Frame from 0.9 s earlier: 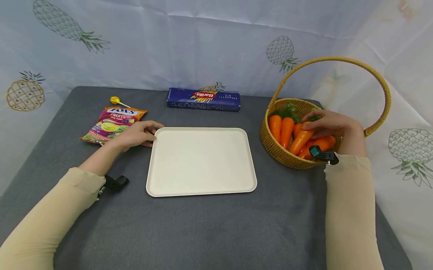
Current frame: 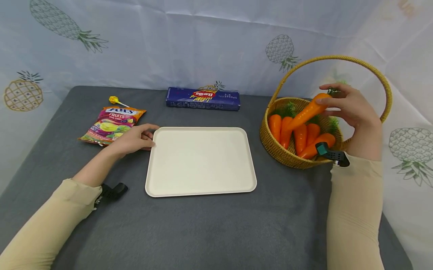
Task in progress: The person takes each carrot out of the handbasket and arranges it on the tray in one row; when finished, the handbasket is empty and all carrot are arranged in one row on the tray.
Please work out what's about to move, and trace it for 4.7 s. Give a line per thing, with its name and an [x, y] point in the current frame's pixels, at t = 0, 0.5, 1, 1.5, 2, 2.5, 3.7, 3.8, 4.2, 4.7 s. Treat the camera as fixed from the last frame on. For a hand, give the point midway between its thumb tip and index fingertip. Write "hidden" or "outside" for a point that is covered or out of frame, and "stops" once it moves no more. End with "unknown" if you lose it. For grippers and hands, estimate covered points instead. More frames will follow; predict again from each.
orange toy carrot with green top: [308, 113] [297, 110] [269, 119] [239, 127] [209, 140] [189, 147] [169, 150] [168, 150] [167, 150] [159, 152]
right hand: [321, 94] [311, 91] [280, 96] [245, 104] [208, 120] [184, 126] [163, 130] [162, 131] [160, 132] [157, 136]

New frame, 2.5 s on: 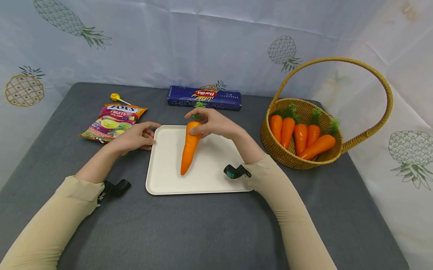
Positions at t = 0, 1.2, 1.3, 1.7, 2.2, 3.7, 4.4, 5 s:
orange toy carrot with green top: [191, 146] [171, 149] [170, 148] [168, 148] [160, 150] stops
right hand: [186, 125] [164, 128] [164, 129] [162, 130] [158, 134] [174, 111] [215, 77] [264, 62]

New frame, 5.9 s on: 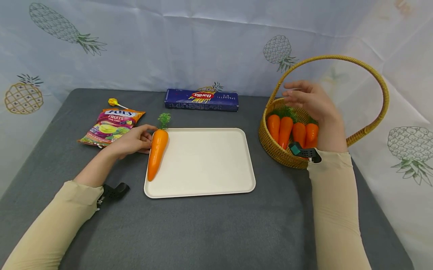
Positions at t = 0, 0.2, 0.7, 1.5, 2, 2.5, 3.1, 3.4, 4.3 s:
right hand: [289, 88] [289, 93] [284, 102] [279, 110] [277, 112] [272, 116] [271, 118] stops

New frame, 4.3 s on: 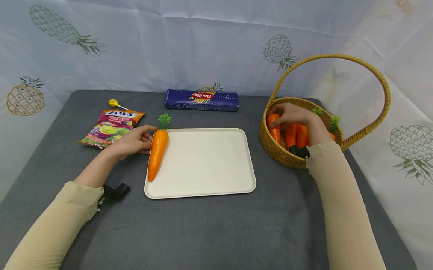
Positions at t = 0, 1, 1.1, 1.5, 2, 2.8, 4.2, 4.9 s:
orange toy carrot with green top: [275, 128] [280, 118] [276, 119] [260, 124] [237, 130] [204, 142] [178, 152] [174, 153]
right hand: [271, 120] [279, 100] [275, 101] [258, 106] [234, 112] [198, 127] [172, 136] [169, 137]

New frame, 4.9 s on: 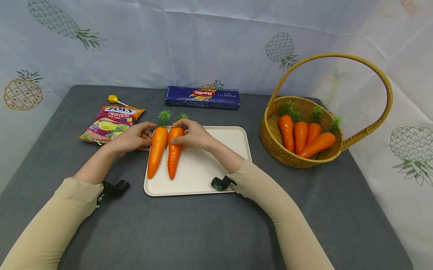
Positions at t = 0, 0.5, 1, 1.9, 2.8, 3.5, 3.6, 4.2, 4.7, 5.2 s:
right hand: [170, 134] [170, 136] [170, 135] [173, 131] [184, 114] [203, 90] [208, 87] [250, 72] [290, 67] [297, 81]

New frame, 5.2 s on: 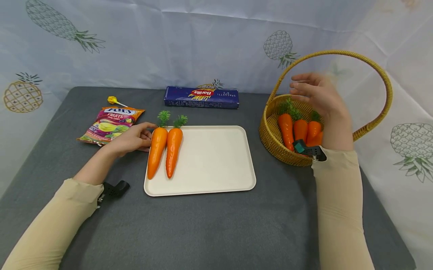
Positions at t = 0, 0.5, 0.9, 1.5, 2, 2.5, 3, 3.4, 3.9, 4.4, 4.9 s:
orange toy carrot with green top: [287, 130] [287, 130] [287, 130] [287, 130] [287, 130] [285, 132] [287, 131] [288, 130] [289, 125] [295, 110] [285, 115]
right hand: [296, 80] [289, 95] [290, 104] [285, 109] [282, 112] [279, 117] [280, 119] [282, 117] [285, 109] [296, 91] [286, 95]

